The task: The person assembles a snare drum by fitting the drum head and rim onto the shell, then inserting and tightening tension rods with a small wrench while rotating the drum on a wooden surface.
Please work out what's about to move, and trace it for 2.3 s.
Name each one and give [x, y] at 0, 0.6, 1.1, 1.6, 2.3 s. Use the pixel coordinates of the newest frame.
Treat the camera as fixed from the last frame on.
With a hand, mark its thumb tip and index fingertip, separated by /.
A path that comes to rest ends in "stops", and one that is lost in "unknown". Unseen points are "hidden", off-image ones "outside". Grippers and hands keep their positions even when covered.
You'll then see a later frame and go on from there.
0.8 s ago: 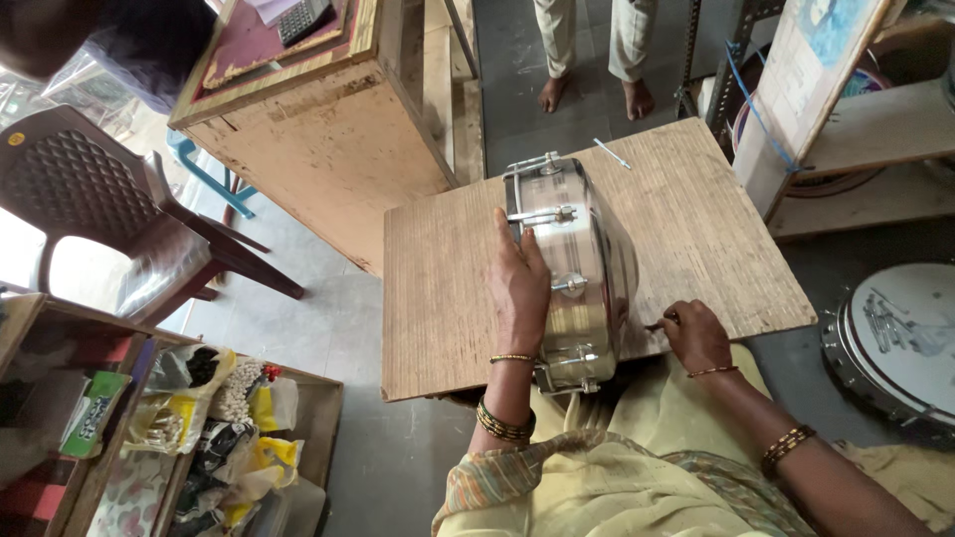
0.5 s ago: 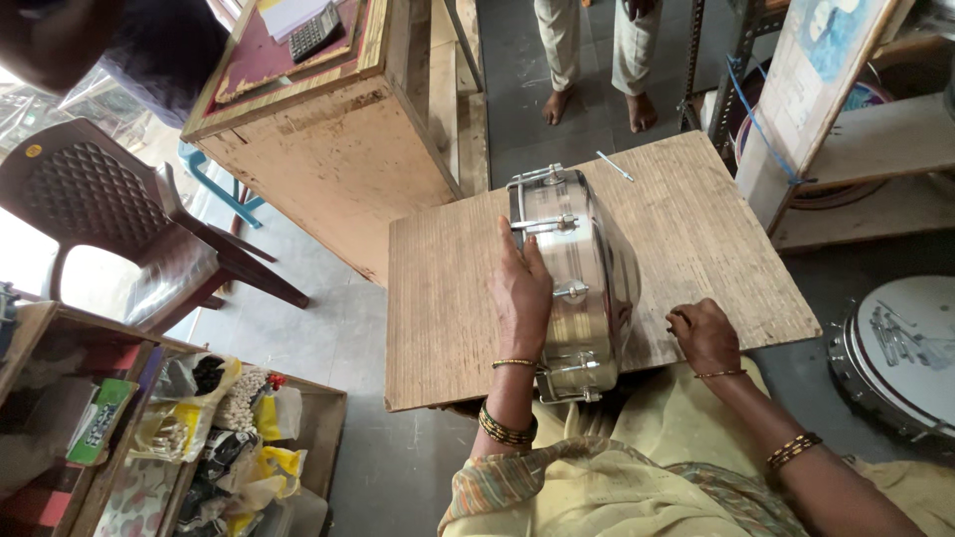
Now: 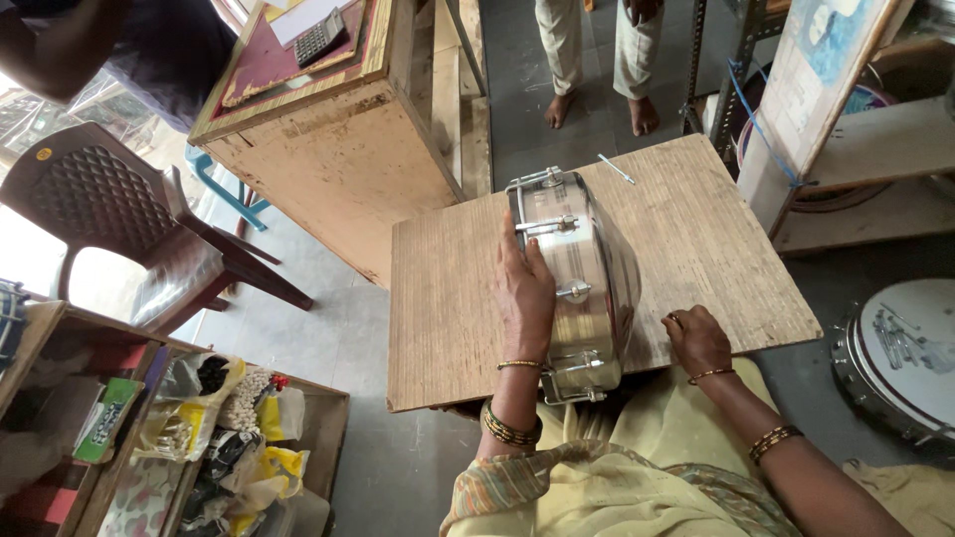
small metal wrench: [675, 319] [678, 315] [694, 258] [681, 242] [666, 256]
left hand: [531, 244]/[504, 211] [531, 245]/[511, 220] [538, 241]/[521, 221] [547, 264]/[530, 252] [539, 268]/[526, 249]
right hand: [664, 321]/[671, 321] [668, 315]/[676, 322] [697, 239]/[697, 225] [692, 216]/[693, 200] [676, 234]/[675, 218]

